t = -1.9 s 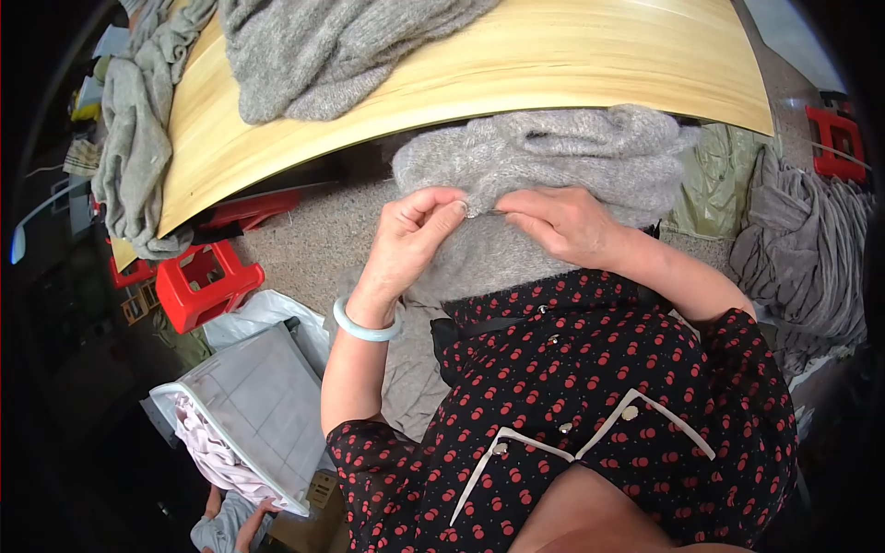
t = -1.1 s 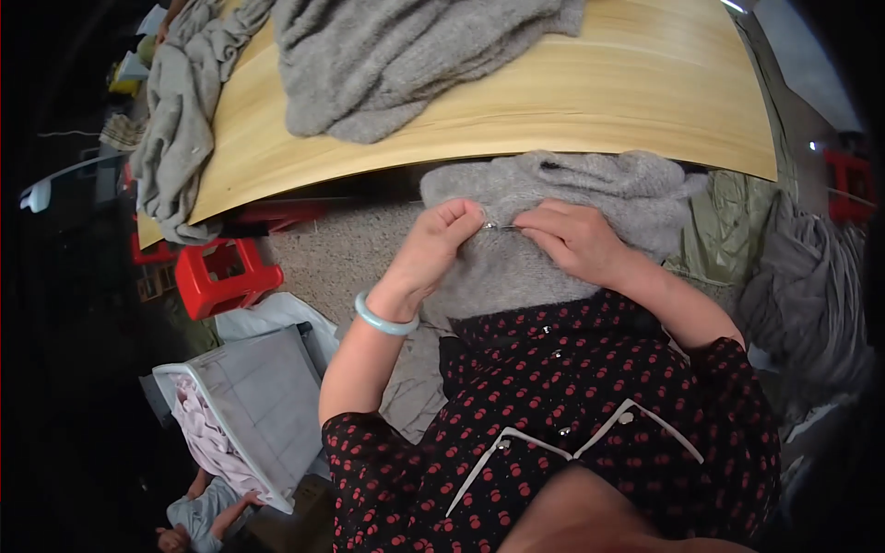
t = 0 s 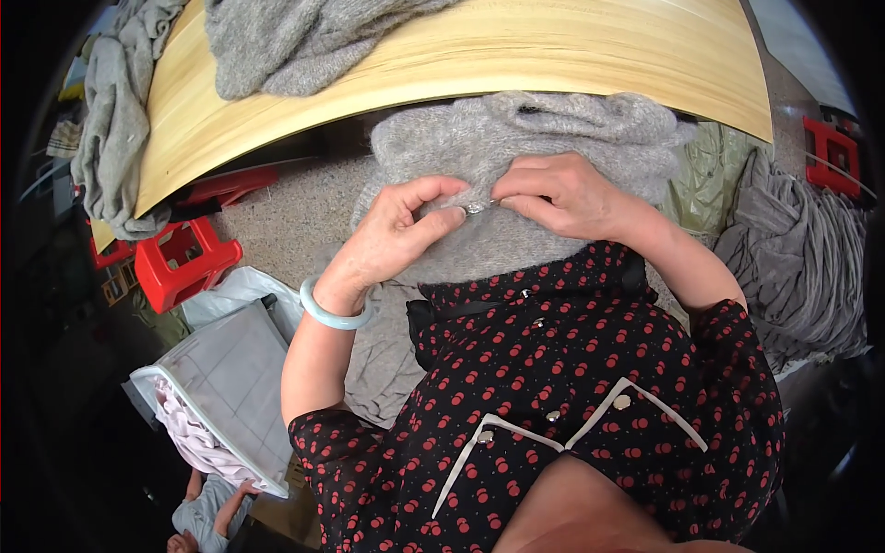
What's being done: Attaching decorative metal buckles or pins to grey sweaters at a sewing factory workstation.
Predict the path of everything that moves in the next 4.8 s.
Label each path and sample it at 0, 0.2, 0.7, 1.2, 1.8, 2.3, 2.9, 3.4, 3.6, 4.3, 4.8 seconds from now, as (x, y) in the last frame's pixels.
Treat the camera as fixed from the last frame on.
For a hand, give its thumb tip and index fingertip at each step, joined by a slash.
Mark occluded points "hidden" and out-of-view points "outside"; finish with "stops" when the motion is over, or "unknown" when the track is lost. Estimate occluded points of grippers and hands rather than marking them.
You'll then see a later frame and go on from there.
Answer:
silver pin with rhinestone ornament: (487, 205) (488, 209) (488, 214) (477, 223) (475, 226) (483, 225) (474, 236) (474, 234) (481, 229) (481, 219) (479, 217)
left hand: (458, 217)/(462, 201) (466, 222)/(463, 206) (467, 211)/(461, 207) (466, 207)/(458, 214) (467, 223)/(463, 214) (462, 214)/(457, 188) (466, 219)/(455, 190) (458, 228)/(451, 190) (454, 223)/(450, 189) (458, 232)/(449, 198) (448, 219)/(440, 188)
right hand: (512, 203)/(499, 195) (511, 209)/(499, 201) (509, 211)/(506, 206) (487, 224)/(491, 212) (493, 222)/(492, 217) (493, 234)/(489, 220) (488, 230)/(490, 223) (490, 226)/(492, 220) (493, 235)/(490, 225) (496, 221)/(496, 207) (494, 225)/(491, 212)

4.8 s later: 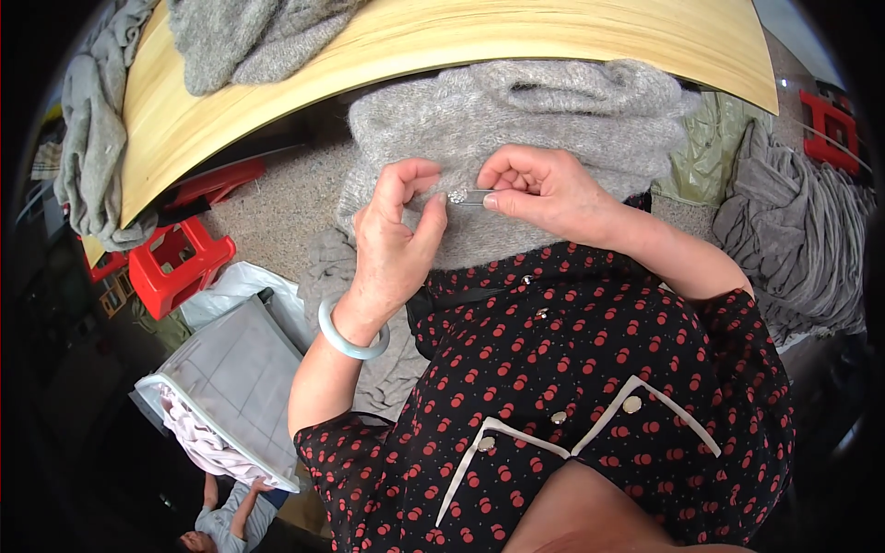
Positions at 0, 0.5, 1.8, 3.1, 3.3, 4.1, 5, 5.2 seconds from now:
silver pin with rhinestone ornament: (474, 196) (476, 201) (471, 208) (474, 213) (467, 218) (468, 190) stops
left hand: (440, 200)/(429, 167) (447, 202)/(443, 163) (454, 200)/(442, 166) (466, 208)/(461, 174) (463, 203)/(459, 172) (456, 203)/(449, 173) (462, 205)/(451, 192) (460, 203)/(450, 192)
right hand: (490, 204)/(486, 190) (492, 208)/(487, 195) (487, 204)/(483, 194) (490, 216)/(490, 208) (491, 216)/(491, 209) (484, 197)/(483, 188) stops

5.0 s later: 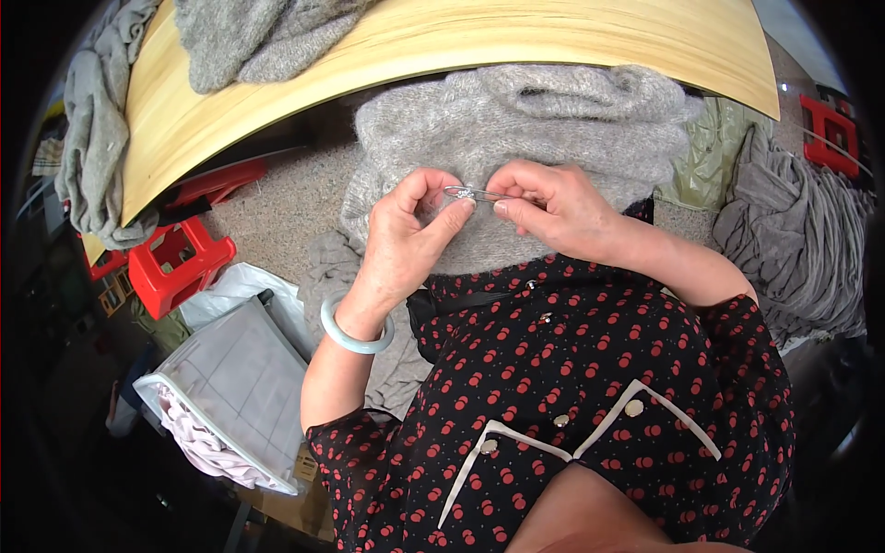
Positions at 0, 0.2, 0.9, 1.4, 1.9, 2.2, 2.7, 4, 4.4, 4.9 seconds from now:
left hand: (468, 209)/(457, 196) (465, 206)/(455, 195) (466, 202)/(456, 199) (466, 202)/(456, 204) (464, 205)/(455, 196) (457, 203)/(452, 189) (470, 205)/(460, 193) (469, 215)/(459, 188) (464, 208)/(452, 188) (455, 204)/(435, 169)
right hand: (500, 212)/(495, 202) (495, 205)/(494, 195) (493, 212)/(490, 206) (488, 204)/(485, 201) (478, 199)/(477, 193) (481, 192)/(481, 190) (480, 195)/(477, 184) (478, 189)/(481, 194) (481, 193)/(483, 187) (494, 230)/(501, 219)

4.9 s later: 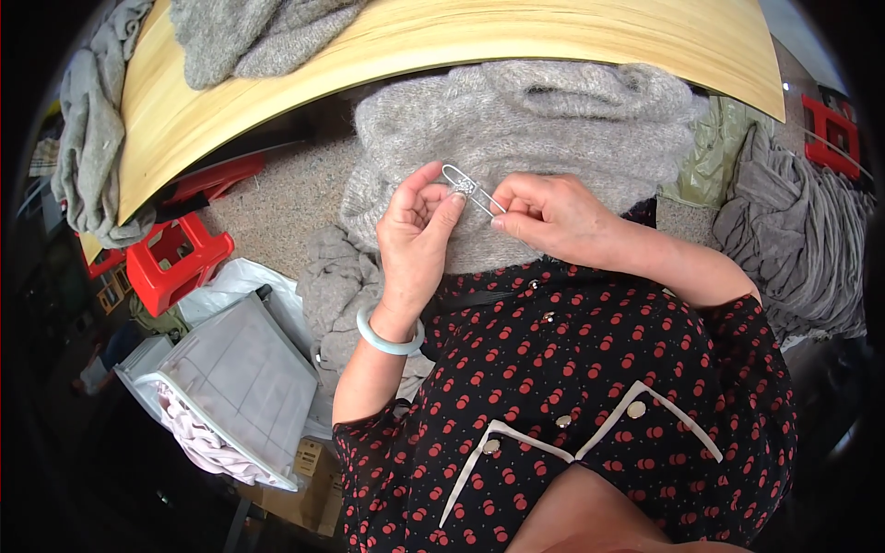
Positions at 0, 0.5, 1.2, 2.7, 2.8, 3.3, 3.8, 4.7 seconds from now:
silver pin with rhinestone ornament: (478, 195) (479, 193) (501, 199) (508, 192) (507, 191) (513, 198) (512, 188) (511, 168)
left hand: (459, 200)/(439, 164) (468, 205)/(460, 178) (457, 189)/(439, 156) (438, 173)/(440, 174) (440, 175)/(444, 177) (450, 178)/(451, 176) (444, 177)/(445, 178) (449, 173)/(446, 164)
right hand: (499, 228)/(506, 216) (504, 211)/(498, 208) (509, 194)/(487, 190) (528, 196)/(492, 185) (529, 195)/(492, 185) (542, 202)/(503, 200) (536, 189)/(504, 186) (547, 173)/(501, 180)

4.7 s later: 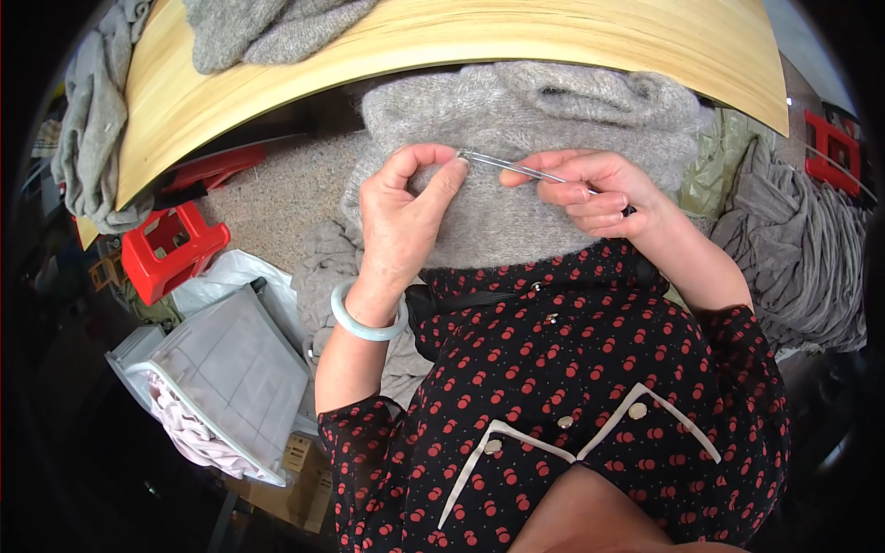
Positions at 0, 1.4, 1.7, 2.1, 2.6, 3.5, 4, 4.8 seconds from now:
silver pin with rhinestone ornament: (519, 169) (509, 177) (511, 174) (505, 174) (504, 185) (504, 169) stops
right hand: (554, 175)/(507, 181) (533, 190)/(503, 190) (534, 178)/(504, 192) (534, 186)/(503, 190) (526, 208)/(503, 185) (528, 191)/(516, 159) (536, 197)/(518, 166) (539, 180)/(510, 188)

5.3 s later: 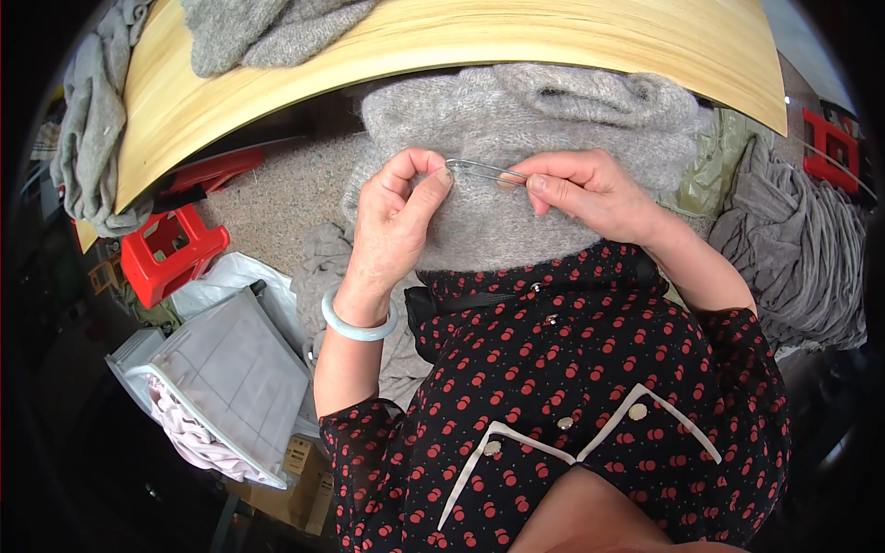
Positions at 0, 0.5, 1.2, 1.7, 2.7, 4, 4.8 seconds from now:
silver pin with rhinestone ornament: (495, 171) (498, 173) (497, 174) (502, 172) (487, 196) (468, 189) (467, 180)
left hand: (447, 173)/(448, 172) (447, 174)/(447, 172) (446, 184)/(441, 180) (447, 182)/(442, 179) (441, 201)/(439, 181) (450, 183)/(449, 181) (451, 178)/(447, 170)
right hand: (531, 184)/(503, 183) (535, 192)/(510, 176) (538, 191)/(515, 164) (554, 188)/(531, 168) (525, 210)/(523, 197) (488, 184)/(468, 163) (479, 171)/(476, 159)

